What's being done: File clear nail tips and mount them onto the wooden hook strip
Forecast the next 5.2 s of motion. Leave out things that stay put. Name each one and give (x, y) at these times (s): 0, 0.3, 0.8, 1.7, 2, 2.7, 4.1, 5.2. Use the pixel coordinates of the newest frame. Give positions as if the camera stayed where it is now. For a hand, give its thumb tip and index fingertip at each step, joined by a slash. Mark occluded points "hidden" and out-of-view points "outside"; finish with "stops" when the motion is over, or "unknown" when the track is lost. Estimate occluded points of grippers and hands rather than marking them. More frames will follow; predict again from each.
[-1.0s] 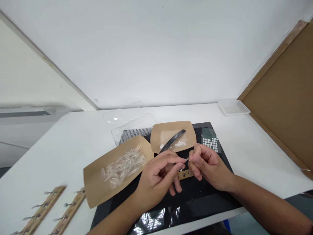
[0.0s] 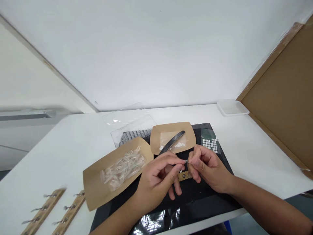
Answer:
left hand: (180, 166)/(187, 165) (181, 168)/(188, 164) (177, 168)/(187, 164) (176, 168)/(186, 165) (175, 168)/(185, 167) (177, 166)/(184, 166) (176, 166)/(181, 163) (176, 167)/(179, 164)
right hand: (192, 158)/(196, 166) (190, 161)/(195, 168) (185, 167)/(185, 155) (185, 170)/(184, 160) (186, 172)/(184, 163) (183, 169)/(184, 163) (183, 161)/(182, 161) (183, 159)/(182, 161)

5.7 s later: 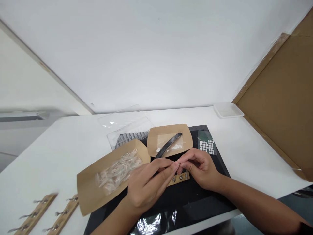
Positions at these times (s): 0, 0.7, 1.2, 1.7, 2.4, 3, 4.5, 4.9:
metal nail holder peg: (179, 163) (179, 164) (182, 165) (180, 172) (182, 175) (183, 180) hidden hidden
left hand: (173, 168)/(178, 167) (175, 167)/(175, 166) (173, 169)/(176, 166) (175, 174)/(181, 171) (176, 177)/(183, 177) (176, 184)/(185, 180) (176, 179)/(177, 181) (167, 181)/(168, 185)
right hand: (181, 164)/(178, 164) (181, 163)/(180, 164) (183, 164)/(182, 165) (182, 171)/(181, 171) (182, 173)/(184, 169) (184, 177)/(186, 172) (184, 189)/(180, 173) (184, 189)/(180, 176)

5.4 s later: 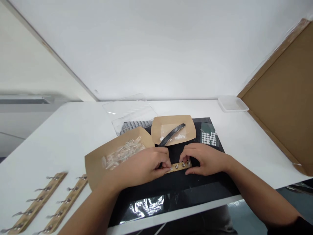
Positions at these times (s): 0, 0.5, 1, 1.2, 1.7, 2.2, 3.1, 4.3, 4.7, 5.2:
left hand: (168, 169)/(167, 175) (169, 172)/(170, 171) (169, 167)/(166, 172) (167, 168)/(166, 172) (169, 173)/(167, 166) (137, 164)/(143, 161) (127, 161)/(129, 150) (135, 132)/(136, 138) (166, 134)/(162, 135) (168, 139)/(163, 139)
right hand: (186, 175)/(182, 164) (186, 174)/(182, 165) (186, 171)/(182, 165) (186, 171)/(182, 165) (188, 170)/(183, 166) (190, 169)/(184, 165) (191, 145)/(194, 144) (201, 130)/(202, 129) (203, 129)/(202, 132) (193, 135)/(193, 137)

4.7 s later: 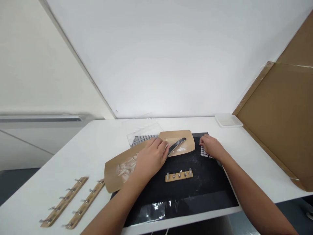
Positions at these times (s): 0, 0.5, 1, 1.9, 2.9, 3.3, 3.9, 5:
clear nail tip: hidden hidden (182, 159) (182, 163) (181, 166) (180, 174) stops
left hand: (169, 146)/(166, 147) (171, 151)/(167, 151) (179, 159)/(182, 159) (183, 161)/(181, 160) (171, 150)/(169, 153) (173, 152)/(167, 159) (173, 153)/(166, 161) (173, 153)/(167, 162)
right hand: (202, 143)/(201, 145) (191, 147)/(192, 149) (184, 162)/(185, 165) (182, 164)/(183, 163) (179, 170)/(183, 165) (178, 178)/(184, 173) stops

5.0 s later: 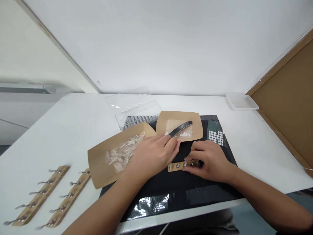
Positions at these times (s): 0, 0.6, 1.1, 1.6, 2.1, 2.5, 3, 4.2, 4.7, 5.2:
wooden strip with metal pegs: (183, 165) (182, 166) (182, 165) (182, 165) (182, 166) (183, 166) (185, 171) stops
metal nail holder peg: (171, 167) (170, 168) (170, 168) (170, 169) (170, 167) (170, 167) (172, 172) stops
clear nail tip: (185, 164) (185, 164) (185, 161) (185, 161) (185, 162) (185, 162) (186, 171) stops
metal nail holder peg with white adhesive: (185, 165) (184, 165) (184, 163) (184, 163) (184, 164) (184, 165) (186, 172) stops
left hand: (178, 140)/(169, 151) (178, 140)/(169, 151) (177, 140)/(170, 150) (176, 140)/(170, 151) (176, 138)/(172, 147) (178, 140)/(174, 146) (182, 155)/(179, 155) (188, 159)/(185, 162) (178, 136)/(179, 138) (184, 147)/(181, 148)
right hand: (184, 168)/(189, 162) (186, 169)/(189, 168) (187, 169)/(192, 176) (187, 169)/(192, 175) (188, 168)/(192, 173) (189, 172)/(188, 163) (194, 178)/(190, 163) (197, 180)/(196, 166) (197, 180)/(192, 165) (193, 182)/(189, 167)

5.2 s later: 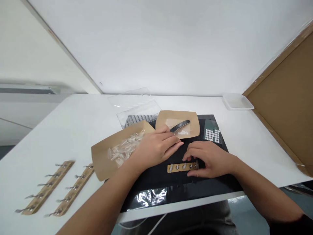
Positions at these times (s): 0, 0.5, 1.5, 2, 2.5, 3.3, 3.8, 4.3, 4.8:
wooden strip with metal pegs: (183, 167) (184, 166) (186, 162) (186, 161) (186, 160) (185, 156) (185, 153) (184, 158) (187, 159)
metal nail holder peg: (171, 168) (172, 167) (173, 162) (174, 160) (174, 160) (174, 154) (174, 151) (173, 157) hidden
clear nail tip: (184, 166) (185, 165) (187, 161) (187, 160) (187, 160) hidden hidden hidden hidden
metal nail holder peg with white adhesive: (184, 167) (185, 166) (187, 161) (186, 161) (187, 160) (187, 154) (189, 151) (189, 149) (190, 152)
left hand: (181, 143)/(178, 144) (180, 144)/(176, 147) (169, 159)/(180, 156) (162, 149)/(174, 149) (162, 152)/(175, 149) (186, 160)/(187, 152) (188, 158)/(186, 153) (180, 161)/(181, 156) (188, 157)/(190, 150)
right hand: (189, 176)/(186, 162) (188, 167)/(186, 166) (190, 161)/(189, 162) (189, 161)/(187, 162) (188, 163)/(189, 161) (189, 156)/(191, 154) (192, 150)/(193, 148) (191, 153)/(194, 148) (190, 156)/(195, 150)

